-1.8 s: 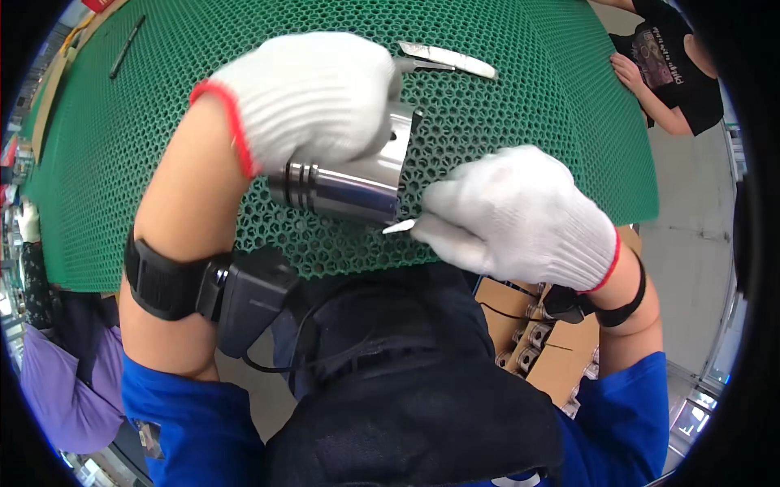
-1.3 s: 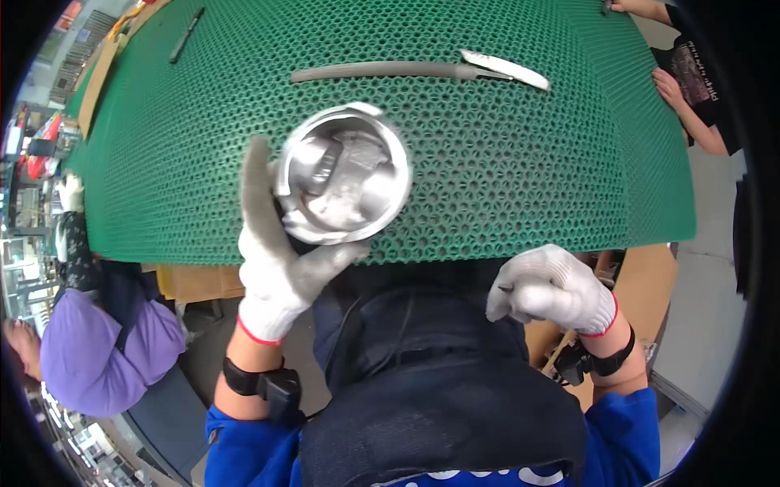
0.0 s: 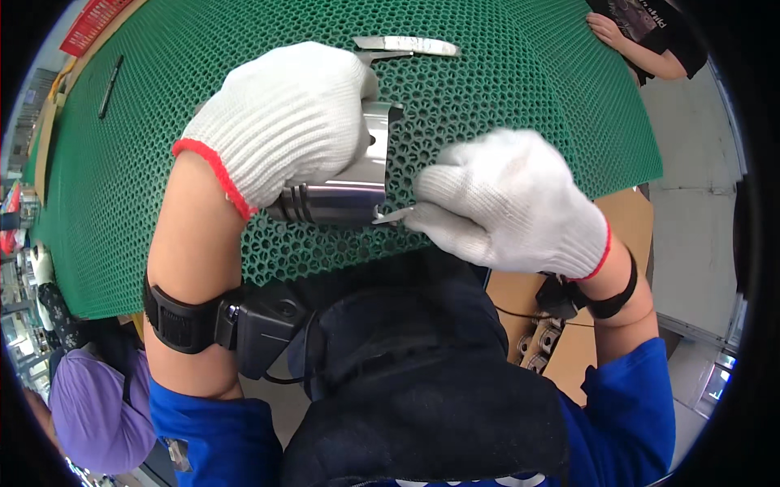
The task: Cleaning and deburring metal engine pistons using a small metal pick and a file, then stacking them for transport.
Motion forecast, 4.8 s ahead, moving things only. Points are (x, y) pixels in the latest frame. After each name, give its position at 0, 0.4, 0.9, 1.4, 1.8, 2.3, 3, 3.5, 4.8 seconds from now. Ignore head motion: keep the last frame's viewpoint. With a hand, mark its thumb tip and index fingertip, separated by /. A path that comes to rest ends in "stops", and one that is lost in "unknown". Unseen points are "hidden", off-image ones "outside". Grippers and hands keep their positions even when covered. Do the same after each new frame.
shiny metal piston: (344, 170) (243, 191) (248, 183) (244, 180) (257, 179) (263, 197) (236, 213) (237, 200) (234, 187)
small metal pick: (394, 217) (428, 131) (389, 121) (346, 113) hidden hidden hidden hidden hidden
long metal file: (378, 56) (378, 56) (301, 69) (278, 116) (325, 182) (243, 74) (281, 51) (319, 95) (170, 122)
left hand: (324, 129)/(345, 101) (235, 176)/(221, 128) (296, 290)/(266, 226) (295, 236)/(285, 198) (294, 236)/(301, 180) (270, 223)/(260, 197) (219, 233)/(164, 183) (287, 269)/(269, 229) (293, 237)/(274, 196)
right hand: (419, 220)/(454, 207) (447, 135)/(439, 123) (407, 49)/(377, 35) (359, 157)/(341, 117) (475, 258)/(421, 213) (405, 124)/(330, 74) (283, 57)/(266, 28) (462, 183)/(406, 133) (316, 147)/(251, 117)

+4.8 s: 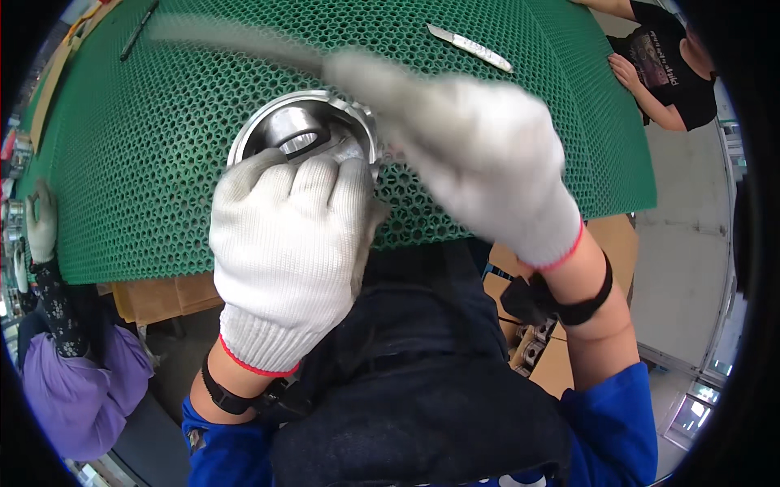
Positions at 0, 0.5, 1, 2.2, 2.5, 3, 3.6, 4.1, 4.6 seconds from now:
shiny metal piston: (305, 140) (320, 158) hidden hidden hidden hidden hidden hidden hidden
long metal file: (262, 46) (414, 46) stops
large cardboard sheet: hidden hidden (589, 311) (596, 301) (590, 303) (571, 309) stops
bunch of metal pistons: hidden hidden (598, 378) (598, 378) (598, 378) (598, 378) (578, 375) (574, 379) (588, 358)
left hand: (357, 206)/(354, 157) (278, 236)/(291, 182) unknown
right hand: (415, 119)/(365, 69) (522, 95)/(518, 55) (507, 381)/(513, 373) (554, 384)/(552, 385) (545, 383)/(544, 385) (548, 372)/(550, 370) (572, 394)/(575, 392) (560, 402)/(560, 398) (583, 363)/(599, 359)

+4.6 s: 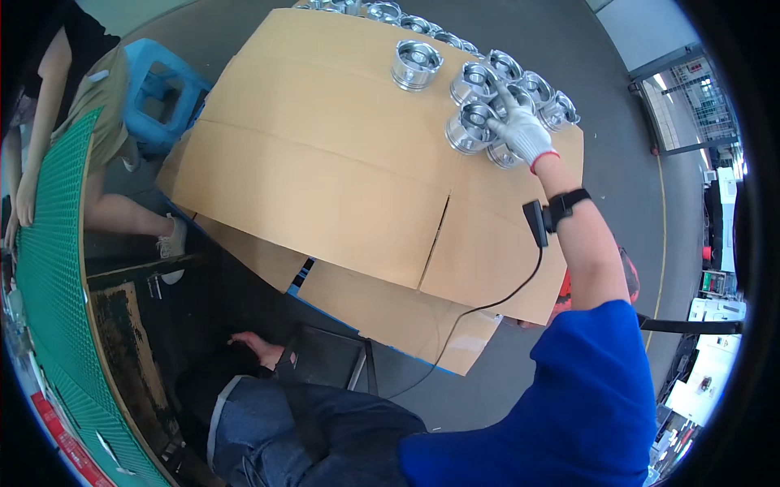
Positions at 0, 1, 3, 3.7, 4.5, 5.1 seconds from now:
large cardboard sheet: (366, 164) (366, 164) (338, 194) stops
bunch of metal pistons: (490, 116) (446, 183) (66, 362) stops
bunch of metal pistons: (534, 88) (534, 88) (534, 88) (512, 111) (466, 118) (428, 106)
left hand: (194, 476)/(210, 464) outside outside/(205, 486) outside outside outside
right hand: (497, 124)/(502, 83) (458, 187)/(444, 157) (441, 301)/(429, 266) (529, 133)/(528, 118) (470, 104)/(465, 82) (427, 121)/(415, 70)

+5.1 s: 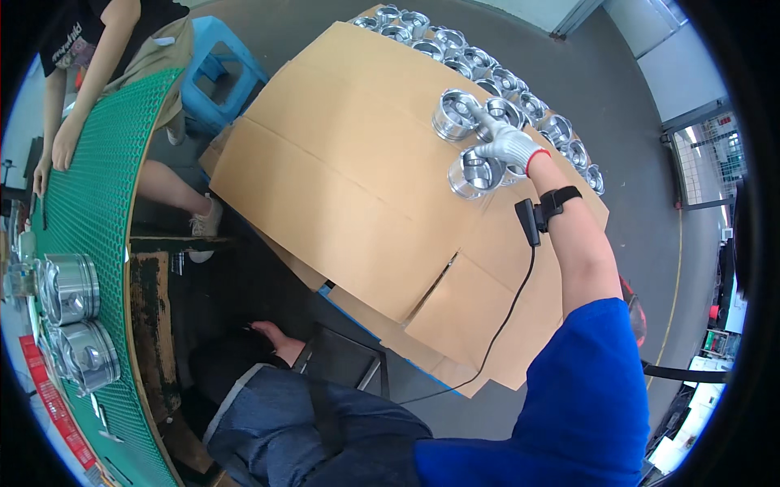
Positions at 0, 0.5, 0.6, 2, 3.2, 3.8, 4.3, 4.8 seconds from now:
large cardboard sheet: (396, 201) (396, 201) (396, 201) (396, 201) (437, 206) (363, 150) stops
bunch of metal pistons: (483, 140) (482, 147) (484, 145) (77, 377) (65, 364) stops
left hand: outside outside/(189, 476) outside/(188, 476) outside/(242, 468) (238, 482)/(236, 466) (241, 482)/(237, 469) (244, 480)/(241, 467) (240, 473)/(239, 461)
right hand: (479, 153)/(474, 104) (484, 139)/(474, 118) (492, 149)/(482, 125) (59, 389)/(46, 368) (476, 312)/(497, 301) (445, 238)/(459, 225) (444, 213)/(439, 213) (413, 231)/(409, 229)

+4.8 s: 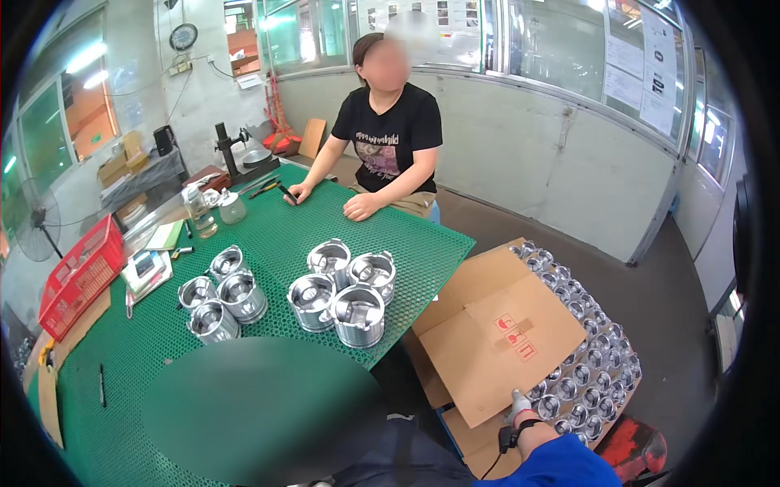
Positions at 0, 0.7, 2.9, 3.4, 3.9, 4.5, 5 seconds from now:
large cardboard sheet: (500, 331) (518, 323) hidden outside outside outside outside
left hand: (328, 486)/(330, 478) (319, 454)/(336, 450) unknown
right hand: (515, 387)/(509, 389) (518, 345)/(515, 342) unknown

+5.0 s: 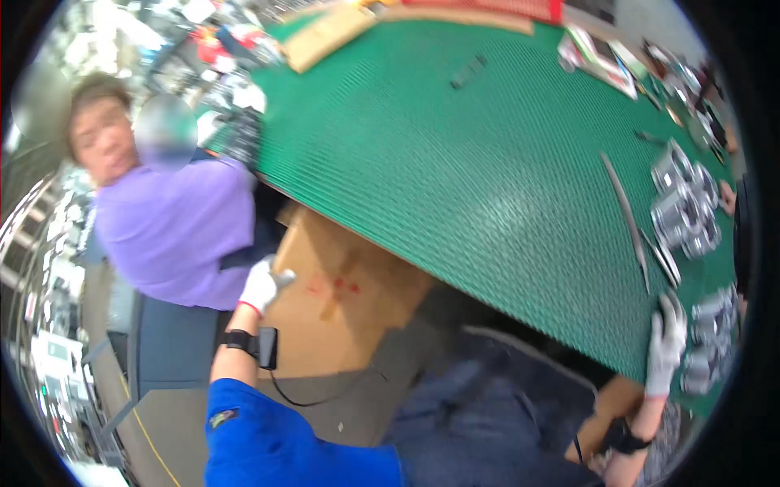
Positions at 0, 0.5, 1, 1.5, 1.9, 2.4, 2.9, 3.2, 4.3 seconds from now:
small metal pick: (658, 258) (658, 258) (658, 258) (658, 258) (652, 251) (644, 243) (675, 272) (623, 359) (610, 342)
large cardboard sheet: (344, 292) (357, 306) (337, 286) stops
shiny metal piston: (702, 369) (702, 369) (712, 367) (686, 383) (567, 306) (526, 309) (541, 281) (545, 263) (512, 290)
left hand: (300, 273)/(295, 262) (301, 244)/(309, 237) (609, 362)/(620, 339) (611, 393)/(632, 369) (549, 344)/(552, 292) (489, 353)/(492, 298) (526, 333)/(524, 298) (534, 275)/(537, 252) (431, 272)/(496, 241)
right hand: (663, 321)/(667, 300) (640, 319)/(650, 299) (683, 393)/(704, 376) (669, 406)/(682, 389) (639, 299)/(643, 268) (656, 257)/(651, 237) (675, 284)/(672, 261) (633, 356)/(614, 345) (614, 358)/(611, 329)

